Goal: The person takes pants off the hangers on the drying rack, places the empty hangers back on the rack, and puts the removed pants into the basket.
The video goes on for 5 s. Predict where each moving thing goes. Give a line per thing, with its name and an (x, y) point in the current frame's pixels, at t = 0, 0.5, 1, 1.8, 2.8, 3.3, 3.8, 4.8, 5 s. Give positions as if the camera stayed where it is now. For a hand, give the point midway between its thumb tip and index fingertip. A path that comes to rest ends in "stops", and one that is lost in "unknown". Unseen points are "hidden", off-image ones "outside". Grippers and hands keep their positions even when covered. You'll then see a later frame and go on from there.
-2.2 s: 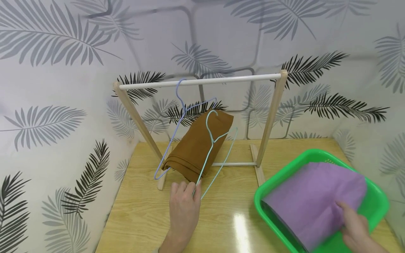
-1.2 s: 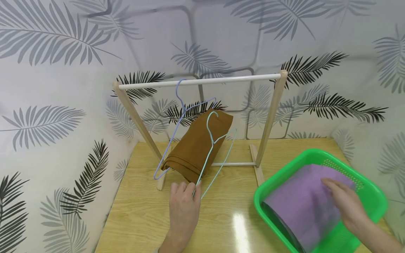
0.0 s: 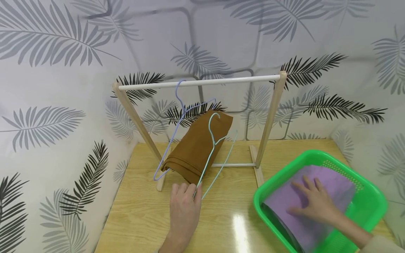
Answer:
right hand: (284, 190) (282, 194) (282, 197) (284, 201) (315, 193) (313, 196) (312, 196) (287, 203) (283, 210)

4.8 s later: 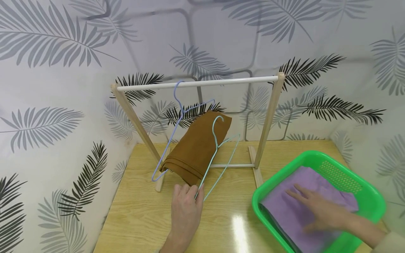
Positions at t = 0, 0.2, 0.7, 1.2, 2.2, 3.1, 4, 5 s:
right hand: (285, 204) (281, 211) (281, 221) (279, 221) (278, 221) (278, 221) (278, 194) (274, 152)

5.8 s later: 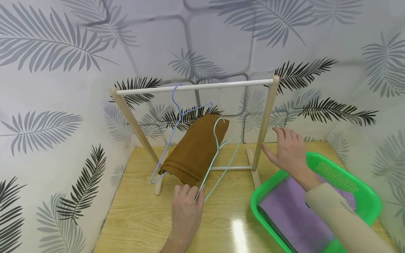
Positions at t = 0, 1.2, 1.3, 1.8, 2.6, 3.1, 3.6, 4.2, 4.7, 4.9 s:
mint green hanger: (219, 161) (219, 160) (219, 160) (220, 158) (219, 145) (222, 140) (224, 134) (226, 127) stops
left hand: (203, 189) (203, 188) (203, 187) (203, 185) (201, 174) (203, 169) (204, 163) (206, 155) (208, 151) (209, 150)

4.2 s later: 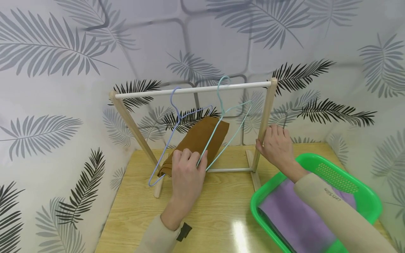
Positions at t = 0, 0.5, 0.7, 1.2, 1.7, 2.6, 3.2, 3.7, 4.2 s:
mint green hanger: (223, 129) (224, 127) (225, 127) (225, 127) (228, 127) (235, 126) (237, 125) stops
left hand: (204, 157) (206, 153) (207, 152) (208, 151) (212, 151) (220, 152) (223, 153) stops

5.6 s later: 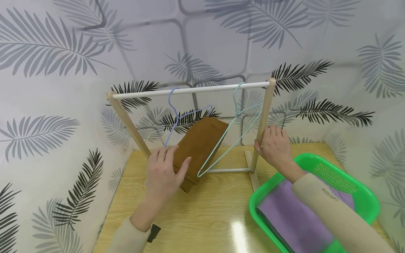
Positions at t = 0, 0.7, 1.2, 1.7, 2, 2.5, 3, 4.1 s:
brown folded pants: (196, 150) (196, 150) (196, 150) (195, 153) (195, 153) (196, 153) (194, 154) (191, 157)
left hand: (187, 150) (171, 148) (173, 153) (176, 157) (175, 157) (172, 157) (170, 157) (167, 156)

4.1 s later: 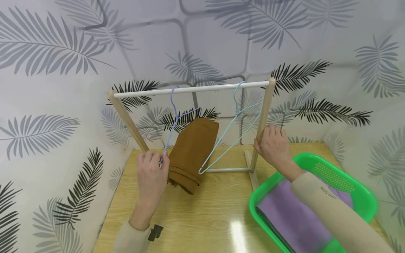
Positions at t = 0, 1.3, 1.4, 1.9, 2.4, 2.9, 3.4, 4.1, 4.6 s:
light blue hanger: (174, 129) (174, 126) (175, 126) (170, 122) (166, 122) (162, 129) (163, 137) (173, 148) (178, 153)
brown folded pants: (192, 155) (192, 154) (192, 154) (190, 152) (189, 154) (185, 160) (185, 167) (192, 175) (195, 180)
left hand: (168, 155) (166, 151) (166, 151) (160, 151) (154, 155) (149, 162) (152, 170) (159, 179) (163, 183)

